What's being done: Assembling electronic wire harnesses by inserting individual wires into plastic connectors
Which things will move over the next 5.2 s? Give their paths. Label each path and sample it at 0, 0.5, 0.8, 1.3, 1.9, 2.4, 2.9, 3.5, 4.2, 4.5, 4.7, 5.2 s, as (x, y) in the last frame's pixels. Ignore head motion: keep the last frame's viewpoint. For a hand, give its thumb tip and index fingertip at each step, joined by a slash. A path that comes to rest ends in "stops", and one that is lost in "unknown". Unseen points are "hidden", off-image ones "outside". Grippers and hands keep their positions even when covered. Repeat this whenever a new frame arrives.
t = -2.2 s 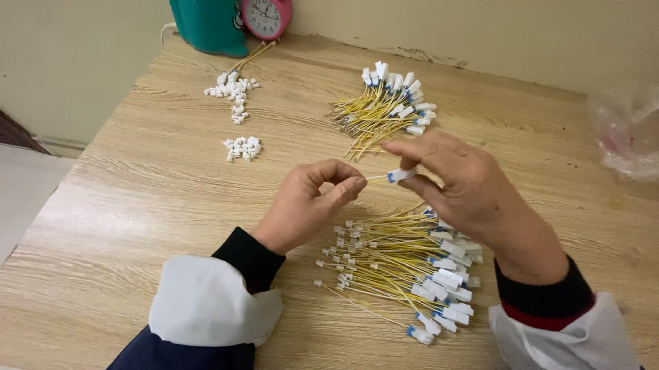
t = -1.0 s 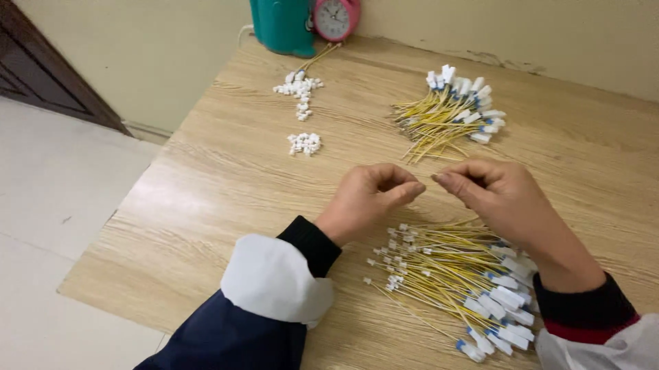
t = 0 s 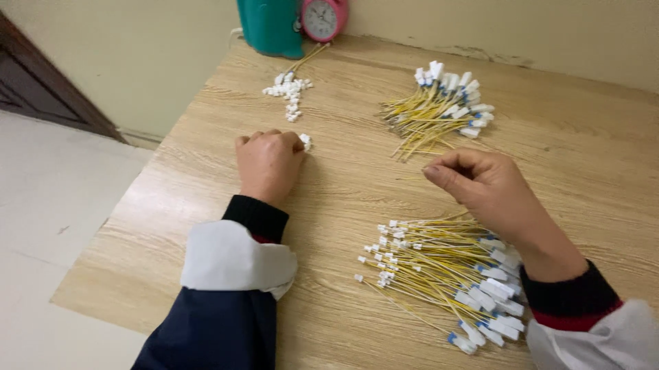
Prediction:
yellow-white wire pair with blue-white plug: (428, 170) (424, 176) (429, 179) (435, 177) (444, 175) (443, 179) (445, 180) (444, 181) (445, 181) (443, 182) stops
small white connector housing: (302, 147) (398, 174) (396, 170) (399, 171) (396, 169) (397, 169) (399, 171) (398, 174) (402, 175) (404, 175) (399, 170) (395, 167)
left hand: (299, 149)/(298, 151) (399, 176)/(399, 161) (393, 171)/(398, 160) (396, 174)/(397, 166) (389, 167)/(397, 160) (391, 166)/(398, 160) (394, 170)/(397, 161) (395, 173)/(398, 167) (398, 174)/(402, 169) (400, 176)/(405, 170) (392, 171)/(397, 165) (387, 167)/(392, 163)
right hand: (430, 172)/(428, 177) (424, 182)/(425, 180) (423, 182)/(424, 180) (423, 178)/(422, 173) (423, 176)/(424, 172) (422, 178)/(422, 176) (427, 176)/(427, 176) (423, 175)/(424, 176) (421, 177)/(422, 178) (419, 178)/(418, 177) (419, 173)/(413, 163) (414, 182)/(416, 179)

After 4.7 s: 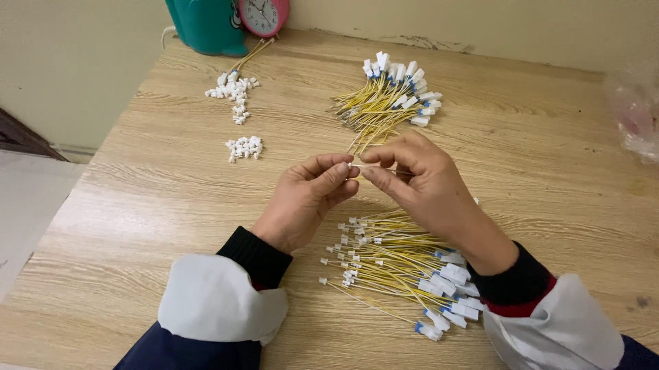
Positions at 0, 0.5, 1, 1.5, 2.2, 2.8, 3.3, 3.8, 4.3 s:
yellow-white wire pair with blue-white plug: (393, 171) (391, 169) (392, 169) (391, 170) (391, 173) (390, 180) (404, 204) (389, 200) (389, 200)
yellow-white wire pair with blue-white plug: hidden hidden hidden hidden hidden (386, 144) (397, 145) (407, 128) (379, 168)
small white connector housing: (350, 165) (347, 163) (350, 167) (351, 168) (353, 169) (349, 175) (353, 190) (357, 204) (357, 204)
left hand: (345, 167)/(350, 160) (340, 163)/(345, 158) (342, 165)/(349, 161) (343, 166)/(351, 162) (348, 169)/(355, 164) (347, 175)/(349, 171) (353, 199)/(357, 196) (342, 174)/(346, 158) (367, 179)/(367, 168)
right hand: (368, 167)/(362, 157) (365, 177)/(367, 174) (370, 170)/(374, 170) (371, 169)/(374, 169) (369, 170)/(373, 174) (422, 191)/(405, 178) (442, 143)/(439, 136) (458, 128)/(455, 120) (399, 160)/(390, 157)

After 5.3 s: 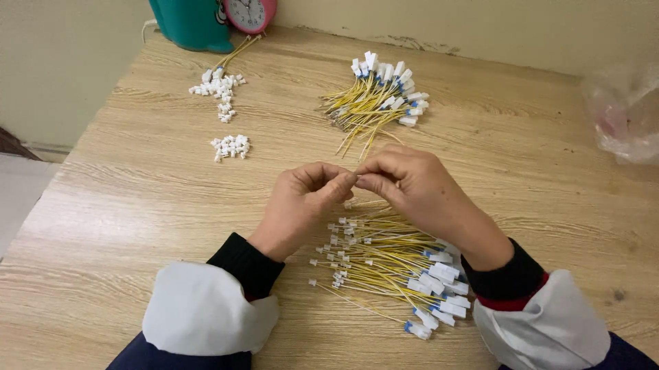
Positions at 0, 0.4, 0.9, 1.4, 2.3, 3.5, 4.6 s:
yellow-white wire pair with blue-white plug: (383, 178) (375, 169) (382, 162) (381, 164) (383, 179) (380, 185) (375, 179)
left hand: (355, 178)/(355, 179) (357, 178)/(355, 176) (276, 145)/(269, 139) (251, 153)/(240, 151) (333, 162)/(341, 169) (344, 173)/(344, 186) (330, 166)/(335, 173)
right hand: (355, 178)/(353, 178) (367, 172)/(361, 177) (373, 162)/(375, 167) (369, 165)/(367, 162) (361, 177)/(358, 172) (356, 179)/(358, 183) (346, 208)/(348, 206)

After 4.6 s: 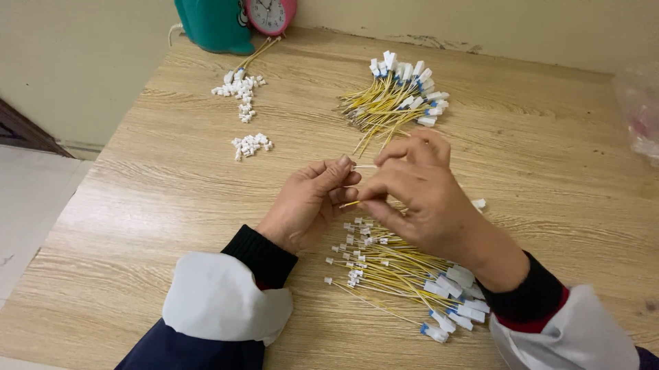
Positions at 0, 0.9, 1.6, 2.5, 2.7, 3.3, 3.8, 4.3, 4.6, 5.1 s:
yellow-white wire pair with blue-white plug: (389, 175) (394, 171) (390, 166) (401, 196) (400, 195) (389, 195) stops
yellow-white wire pair with blue-white plug: (393, 129) (393, 129) (393, 129) (394, 126) (395, 129) (396, 135) (351, 178) (352, 179) (352, 182) (355, 174)
small white connector housing: (352, 168) (358, 172) (354, 168) hidden hidden (355, 197) stops
left hand: (345, 162)/(350, 170) (351, 165)/(355, 176) (350, 162)/(350, 173) (362, 196)/(362, 195) (361, 195)/(361, 192) (345, 155)/(346, 138) (368, 170)/(377, 172) (366, 178)/(364, 186) (370, 182)/(367, 188) (367, 168)/(367, 181)
right hand: (359, 203)/(362, 201) (375, 172)/(380, 174) (401, 177)/(388, 160) (407, 154)/(423, 144) (416, 155)/(427, 146) (429, 143)/(430, 122) (377, 170)/(372, 168) (383, 168)/(371, 153) (388, 169)/(373, 165) (378, 171)/(377, 159)

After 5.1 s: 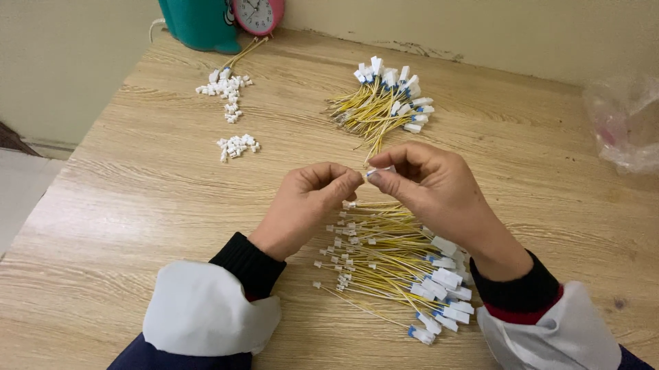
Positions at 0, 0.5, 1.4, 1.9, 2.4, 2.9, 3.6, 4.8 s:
yellow-white wire pair with blue-white plug: (348, 182) (356, 174) (368, 157) (386, 191) (375, 177) (386, 166) (381, 175) (377, 177)
left hand: (360, 176)/(360, 189) (352, 178)/(353, 184) (320, 164)/(323, 173) (348, 193)/(350, 191) (352, 180)/(355, 185) (281, 143)/(280, 137) (259, 147)/(261, 145) (331, 166)/(331, 153)
right hand: (372, 179)/(371, 167) (381, 171)/(383, 155) (417, 150)/(415, 139) (364, 195)/(361, 195) (365, 183)/(360, 183) (378, 164)/(381, 176) (371, 176)/(373, 176) (366, 184)/(364, 176)

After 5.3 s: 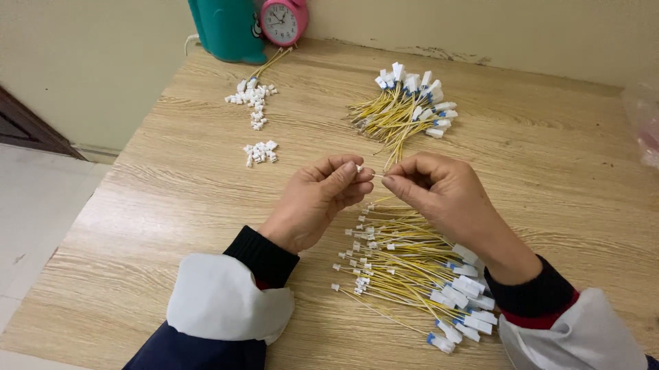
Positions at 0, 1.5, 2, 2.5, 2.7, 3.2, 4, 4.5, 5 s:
yellow-white wire pair with blue-white plug: (399, 180) (415, 185) (416, 187) (412, 190) (411, 191) (403, 184) stops
small white connector housing: (359, 169) (369, 177) (371, 180) (374, 182) (374, 183) (363, 175) stops
left hand: (353, 165)/(361, 161) (360, 169)/(372, 176) (362, 170)/(372, 177) (368, 175)/(371, 182) (370, 177)/(372, 184) (356, 170)/(354, 166) (355, 170)/(356, 165) (357, 171)/(360, 167) (358, 172)/(361, 167)

